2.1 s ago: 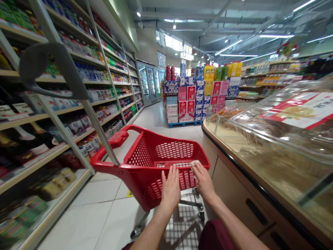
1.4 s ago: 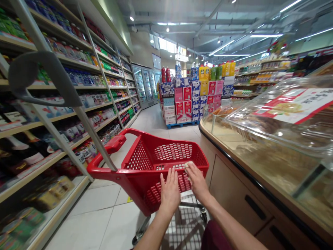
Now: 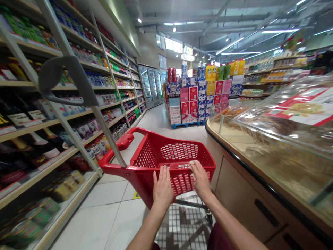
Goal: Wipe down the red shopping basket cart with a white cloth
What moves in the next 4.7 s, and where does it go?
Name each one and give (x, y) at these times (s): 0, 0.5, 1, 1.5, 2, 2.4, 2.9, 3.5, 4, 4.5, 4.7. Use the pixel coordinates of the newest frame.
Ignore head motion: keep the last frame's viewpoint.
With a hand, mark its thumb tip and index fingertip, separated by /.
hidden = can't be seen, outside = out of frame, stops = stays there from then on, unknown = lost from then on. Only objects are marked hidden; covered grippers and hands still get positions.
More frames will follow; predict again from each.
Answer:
white cloth: (193, 164) (181, 165) (194, 163) (203, 163) (183, 164) (173, 164) (156, 165) (139, 166) (154, 163) (146, 187) (147, 182)
left hand: (169, 184)/(168, 168) (169, 184)/(169, 168) (169, 185)/(169, 168) (173, 183)/(171, 168) (167, 182)/(165, 167) (160, 182)/(159, 167) (143, 185)/(146, 167) (124, 186)/(125, 166) (128, 185)/(133, 166) stops
right hand: (195, 175)/(189, 165) (189, 176)/(181, 166) (203, 175)/(196, 164) (202, 173)/(196, 162) (190, 175)/(183, 164) (179, 175)/(171, 165) (165, 179)/(156, 167) (148, 178)/(138, 167) (155, 175)/(146, 164) (151, 193)/(143, 188) (150, 191)/(143, 187)

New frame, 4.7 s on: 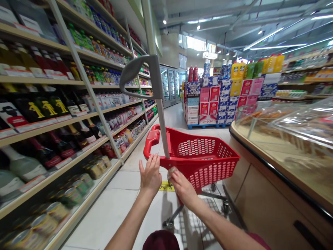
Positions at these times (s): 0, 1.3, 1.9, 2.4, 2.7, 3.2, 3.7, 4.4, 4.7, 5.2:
red shopping basket cart: (190, 158) (190, 154) (191, 156) (192, 158) (193, 149) (196, 148) (197, 150) (194, 148) (191, 149) (187, 149)
white cloth: (171, 172) (192, 155) (162, 106) (170, 129) (178, 151) (197, 153) (219, 152) (201, 146) (196, 145) (194, 144)
left hand: (156, 170)/(160, 155) (158, 172)/(162, 156) (158, 171)/(163, 155) (162, 169)/(165, 153) (166, 166)/(168, 153) (184, 160)/(183, 153) (187, 157)/(185, 147) (188, 164)/(190, 149) (186, 165)/(187, 150) (179, 167)/(180, 151)
right hand: (175, 181)/(168, 176) (193, 167)/(186, 155) (170, 129)/(159, 121) (176, 144)/(167, 139) (188, 162)/(178, 158) (205, 159)/(195, 150) (227, 162)/(216, 151) (216, 158)/(206, 145) (208, 157)/(199, 146) (202, 154)/(193, 144)

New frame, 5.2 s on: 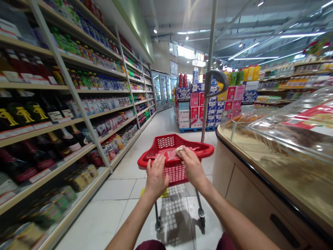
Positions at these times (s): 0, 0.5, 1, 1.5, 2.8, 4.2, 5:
red shopping basket cart: (173, 156) (170, 153) (166, 154) (169, 156) stops
white cloth: (180, 150) (180, 156) (171, 148) (152, 153) (160, 157) (148, 152) (169, 151)
left hand: (165, 174)/(166, 157) (176, 162)/(179, 150) (178, 160)/(181, 151) (155, 159)/(157, 152) (158, 166)/(156, 153) (153, 160)/(155, 152) (174, 161)/(177, 153)
right hand: (187, 160)/(179, 150) (180, 164)/(180, 145) (182, 158)/(178, 152) (188, 156)/(183, 150) (191, 154)/(187, 152) (188, 160)/(185, 155) (198, 155)/(196, 143)

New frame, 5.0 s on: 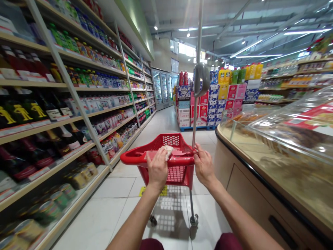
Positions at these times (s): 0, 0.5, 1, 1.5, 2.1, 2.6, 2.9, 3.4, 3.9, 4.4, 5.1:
white cloth: (168, 151) (173, 156) (154, 154) (148, 154) (143, 157) (146, 155) (157, 153) (170, 155) (165, 158) (144, 157) (161, 154)
left hand: (172, 161)/(176, 153) (163, 164)/(168, 156) (154, 162)/(158, 154) (150, 163)/(153, 154) (141, 166)/(144, 156) (149, 163)/(152, 155) (161, 161)/(165, 153) (168, 163)/(172, 155) (154, 168)/(159, 159) (148, 167)/(151, 157) (164, 164)/(168, 156)
right hand: (196, 156)/(195, 144) (187, 158)/(188, 144) (180, 160)/(179, 148) (177, 161)/(175, 158) (184, 163)/(181, 158) (191, 162)/(187, 157) (195, 160)/(191, 156) (192, 160)/(188, 156) stops

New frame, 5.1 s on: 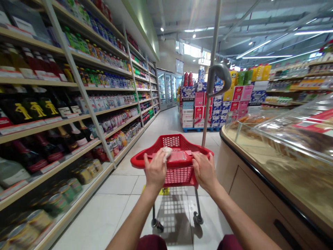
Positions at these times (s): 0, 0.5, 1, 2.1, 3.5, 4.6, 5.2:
white cloth: (166, 152) (168, 150) (170, 157) (171, 157) (201, 148) stops
left hand: (170, 161)/(173, 154) (171, 159)/(174, 152) (159, 166)/(163, 157) (162, 165)/(165, 156) (169, 168)/(167, 155) (171, 167)/(169, 155) (170, 165)/(166, 154)
right hand: (195, 160)/(191, 154) (196, 160)/(192, 152) (195, 160)/(191, 153) (192, 162)/(188, 155) (204, 158)/(196, 153) (205, 158)/(199, 150) (206, 156)/(201, 148)

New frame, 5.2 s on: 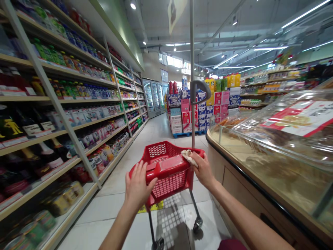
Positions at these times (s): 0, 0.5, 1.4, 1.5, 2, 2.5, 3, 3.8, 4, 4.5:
red shopping basket cart: (164, 168) (162, 166) (158, 173) (157, 173) (161, 174) (166, 175) (170, 175) (168, 177) (168, 174) (171, 177)
white cloth: (188, 156) (184, 152) (195, 161) (197, 151) (206, 154) (198, 165) (192, 171) (207, 164) (213, 158) (222, 152)
left hand: (157, 177)/(153, 166) (170, 179)/(166, 167) (172, 186)/(168, 173) (171, 187)/(168, 174) (175, 190)/(173, 174) (176, 190)/(171, 175) (179, 193)/(177, 175) (181, 196)/(179, 177) (182, 195)/(181, 177) (185, 195)/(185, 176)
right hand: (192, 162)/(187, 155) (187, 160)/(182, 153) (201, 163)/(196, 157) (202, 156)/(197, 152) (209, 163)/(203, 158) (207, 173)/(199, 164) (205, 172)/(196, 168) (215, 169)/(209, 158) (214, 169)/(209, 161) (227, 157)/(221, 153)

